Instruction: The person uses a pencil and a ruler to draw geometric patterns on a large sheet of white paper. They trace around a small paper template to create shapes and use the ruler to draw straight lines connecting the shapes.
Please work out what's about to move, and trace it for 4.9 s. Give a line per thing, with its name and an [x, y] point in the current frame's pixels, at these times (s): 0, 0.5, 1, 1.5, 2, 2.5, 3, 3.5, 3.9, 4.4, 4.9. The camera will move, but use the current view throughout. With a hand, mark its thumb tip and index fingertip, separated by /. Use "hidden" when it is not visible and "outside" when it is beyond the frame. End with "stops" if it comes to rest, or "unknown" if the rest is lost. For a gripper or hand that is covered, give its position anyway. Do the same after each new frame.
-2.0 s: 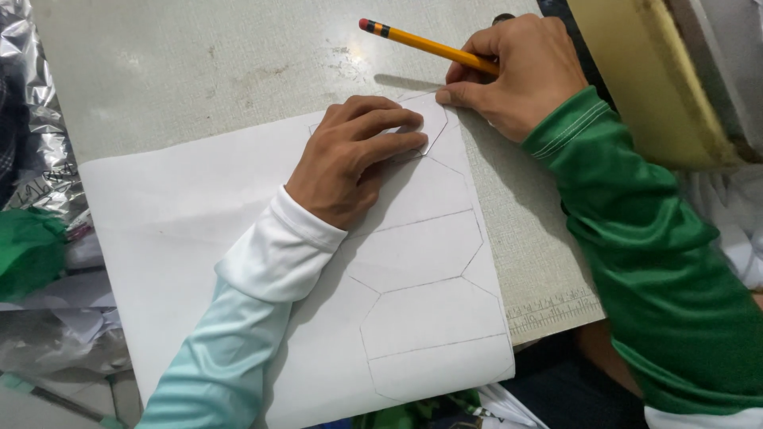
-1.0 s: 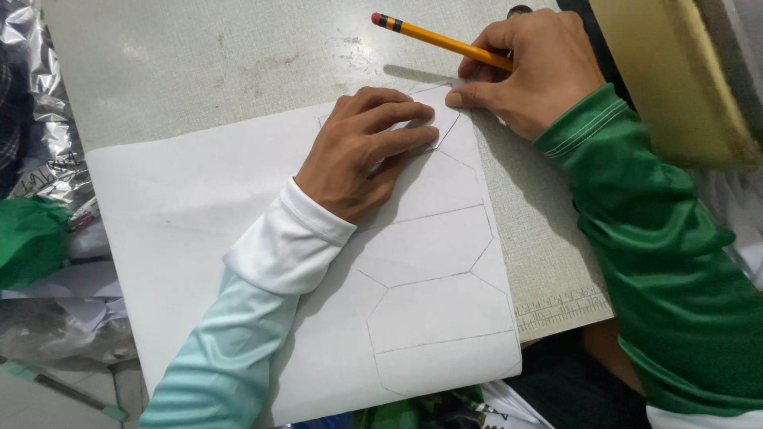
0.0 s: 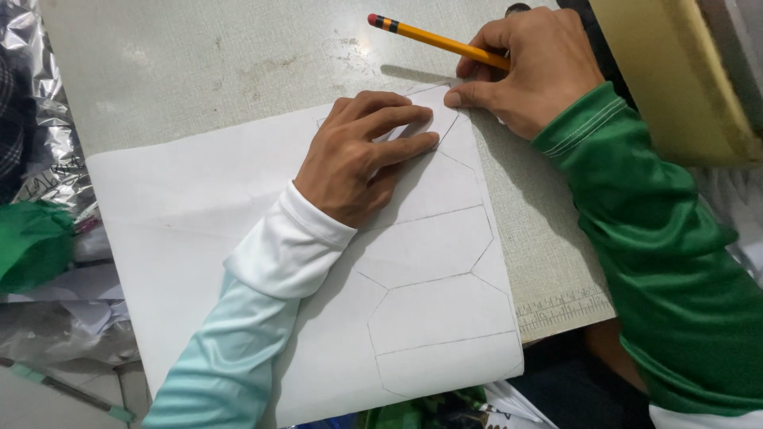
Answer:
yellow pencil: [453, 46] [453, 46] [452, 47] [453, 46] [468, 17] [539, 59] [513, 69] [517, 57] [530, 40] [478, 17] [467, 36]
small white paper template: [412, 107] [413, 107] [412, 108] [413, 107] [412, 107] [416, 109] [413, 108] [414, 107] [413, 106] [417, 126] [417, 64]
left hand: [410, 146]/[435, 139] [413, 146]/[433, 138] [406, 146]/[431, 140] [409, 145]/[432, 139] [416, 144]/[427, 146] [413, 149]/[429, 148] [399, 150]/[430, 147] [402, 150]/[430, 148] [401, 147]/[429, 145] [409, 146]/[396, 125] [238, 131]/[236, 132]
right hand: [442, 97]/[469, 75] [441, 98]/[470, 75] [442, 97]/[468, 76] [441, 97]/[470, 74] [454, 35]/[464, 46] [501, 59]/[500, 83] [468, 79]/[470, 102] [472, 66]/[481, 91] [498, 35]/[505, 56] [482, 54]/[458, 52] [468, 64]/[484, 35]

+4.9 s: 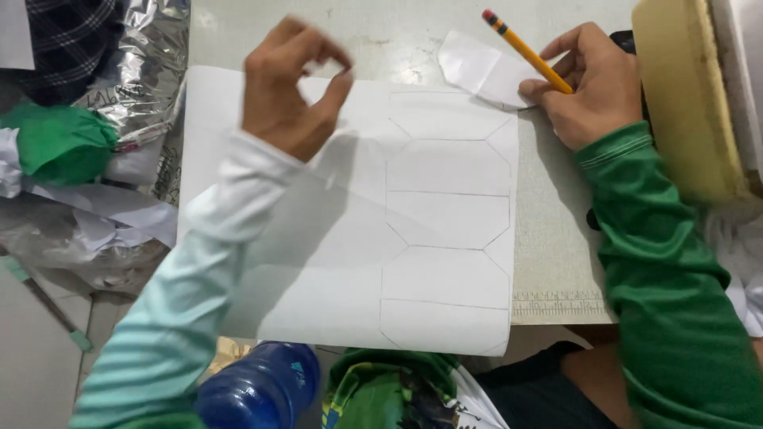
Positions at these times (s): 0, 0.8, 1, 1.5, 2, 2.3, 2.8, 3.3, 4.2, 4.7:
yellow pencil: [534, 60] [577, 54] [534, 86] [383, 281] [464, 207] [464, 193] [525, 160] [533, 187] [523, 180] [556, 190]
small white paper template: [486, 72] [589, 15] [545, 37] [374, 202] [462, 163] [468, 165] [525, 136] [531, 157] [451, 197] [469, 221]
large white paper sheet: [349, 210] [361, 128] [364, 130] [365, 130] [381, 134] [378, 133] [384, 140] [392, 153] [396, 146] [412, 150]
left hand: [343, 69]/[343, 68] [371, 96]/[328, 43] [374, 89]/[324, 43] [364, 97]/[342, 67] [395, 99]/[385, 75] [368, 120]/[362, 86] [373, 202]/[376, 90] [395, 214]/[406, 101] [412, 202]/[428, 140] [421, 222]/[442, 208]
right hand: [528, 83]/[549, 62] [583, 61]/[572, 34] [547, 99]/[549, 28] [380, 261]/[368, 229] [460, 214]/[459, 168] [462, 198]/[461, 161] [507, 174]/[521, 137] [532, 207]/[523, 168] [512, 188]/[510, 149] [564, 191]/[546, 165]

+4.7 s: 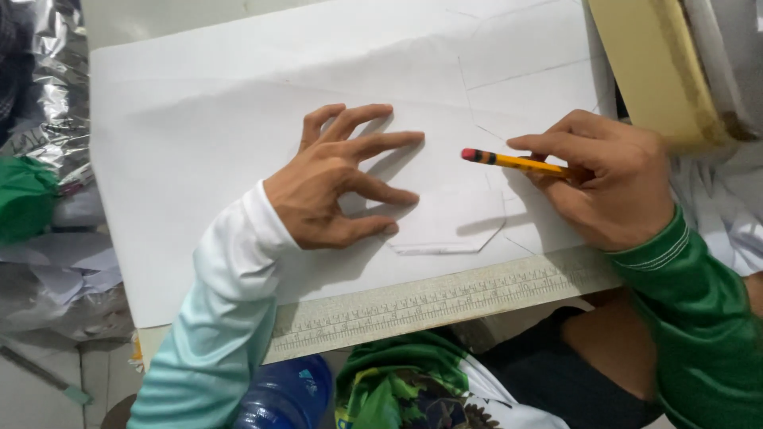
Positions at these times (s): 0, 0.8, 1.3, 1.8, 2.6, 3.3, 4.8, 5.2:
yellow pencil: [529, 164] [499, 206] [539, 190] [506, 304] [512, 305] [500, 293] [503, 300] [503, 300]
small white paper template: [444, 216] [435, 243] [433, 243] [433, 242] stops
left hand: [393, 226]/[413, 206] [395, 263]/[428, 212] [417, 285]/[408, 250] [420, 277]/[408, 244] [424, 275]/[414, 239] [424, 275]/[410, 242] stops
right hand: [538, 164]/[515, 140] [483, 235]/[496, 196] [524, 199]/[530, 184] [485, 263]/[488, 239] [492, 261]/[492, 237] [482, 272]/[485, 238] [485, 273]/[484, 249] [486, 272]/[483, 251]

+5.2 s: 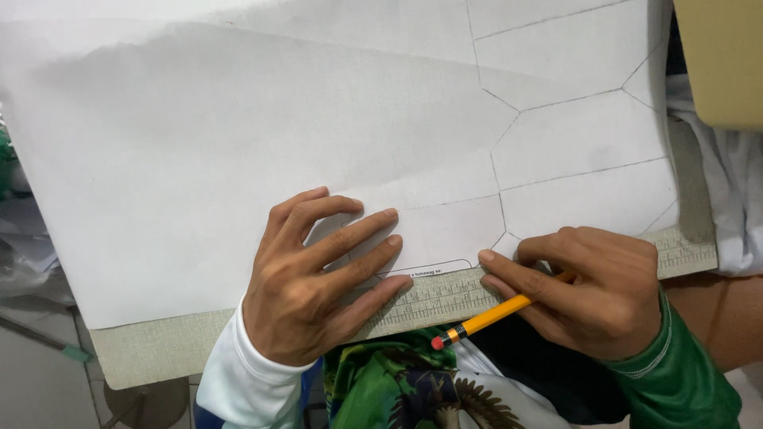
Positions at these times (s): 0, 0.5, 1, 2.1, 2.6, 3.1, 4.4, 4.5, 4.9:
yellow pencil: [503, 310] [491, 301] [494, 296] [498, 281] [498, 284] [499, 285] [511, 296] [511, 298] [524, 296]
left hand: [412, 277]/[395, 249] [412, 277]/[392, 246] [388, 257]/[387, 246] [395, 260]/[391, 250] [395, 261]/[391, 250] [395, 261]/[391, 249] [415, 278]/[466, 246] [427, 275]/[471, 245] [443, 276]/[471, 251]
right hand: [485, 274]/[483, 252] [471, 273]/[481, 252] [472, 275]/[479, 251] [475, 264]/[479, 246] [473, 261]/[483, 246] [474, 265]/[482, 245] [480, 263]/[487, 246] [482, 264]/[486, 246] [510, 268]/[510, 245]

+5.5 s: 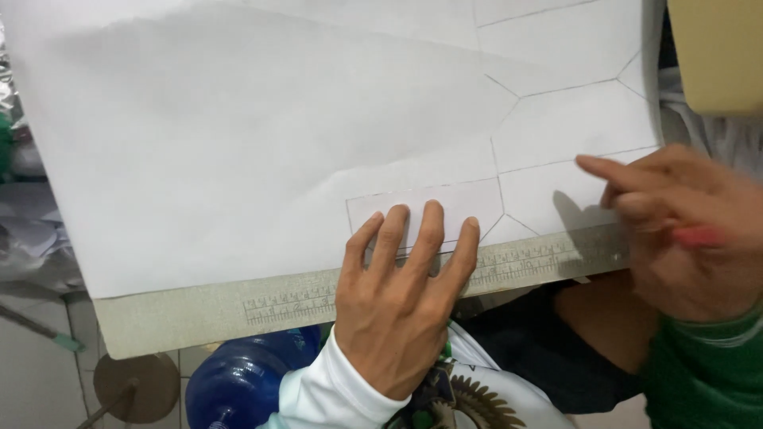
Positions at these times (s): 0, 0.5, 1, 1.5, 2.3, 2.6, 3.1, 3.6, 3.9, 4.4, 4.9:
yellow pencil: [689, 234] [599, 134] [470, 135] [461, 143] [531, 135] [472, 133] [461, 137] [583, 45] [548, 89] [499, 128] [466, 152]
small white paper template: [424, 218] [421, 224] [406, 227] [405, 227] [415, 228] [414, 228] [411, 228] [416, 227] [417, 226] [416, 226] [412, 230]
left hand: [416, 256]/[467, 225] [449, 279]/[464, 226] [444, 274]/[451, 234] [446, 271]/[450, 230] [456, 267]/[460, 226] [454, 267]/[457, 227] [445, 267]/[455, 229] [454, 259]/[461, 229] [458, 257]/[461, 227] [441, 264]/[458, 227] [440, 264]/[456, 227]
right hand: [619, 197]/[594, 166] [541, 115]/[535, 137] [382, 172]/[379, 168] [383, 179]/[374, 176] [450, 156]/[444, 144] [388, 172]/[383, 160] [378, 180]/[372, 174] [578, 42]/[539, 31] [455, 107]/[444, 102] [409, 168]/[400, 158] [386, 187]/[373, 179]

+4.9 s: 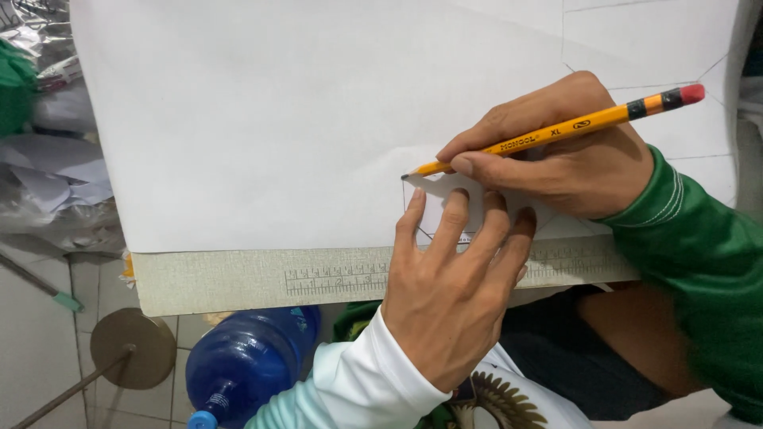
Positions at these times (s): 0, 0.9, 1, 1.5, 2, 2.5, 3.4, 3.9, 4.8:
yellow pencil: [551, 133] [701, 145] [710, 150] [726, 161] [693, 156] [597, 134] [701, 148] [730, 154] [558, 190]
left hand: [504, 247]/[524, 211] [521, 250]/[533, 211] [522, 253]/[535, 211] [523, 253]/[533, 213] [517, 245]/[529, 211] [505, 249]/[522, 211] [519, 255]/[530, 212] [520, 259]/[537, 214] [503, 252]/[527, 216]
right hand: [458, 163]/[442, 154] [609, 168]/[591, 156] [615, 167]/[600, 160] [638, 177]/[615, 162] [607, 175]/[583, 161] [491, 158]/[482, 154] [609, 170]/[587, 159] [642, 179]/[612, 161] [520, 187]/[494, 150]

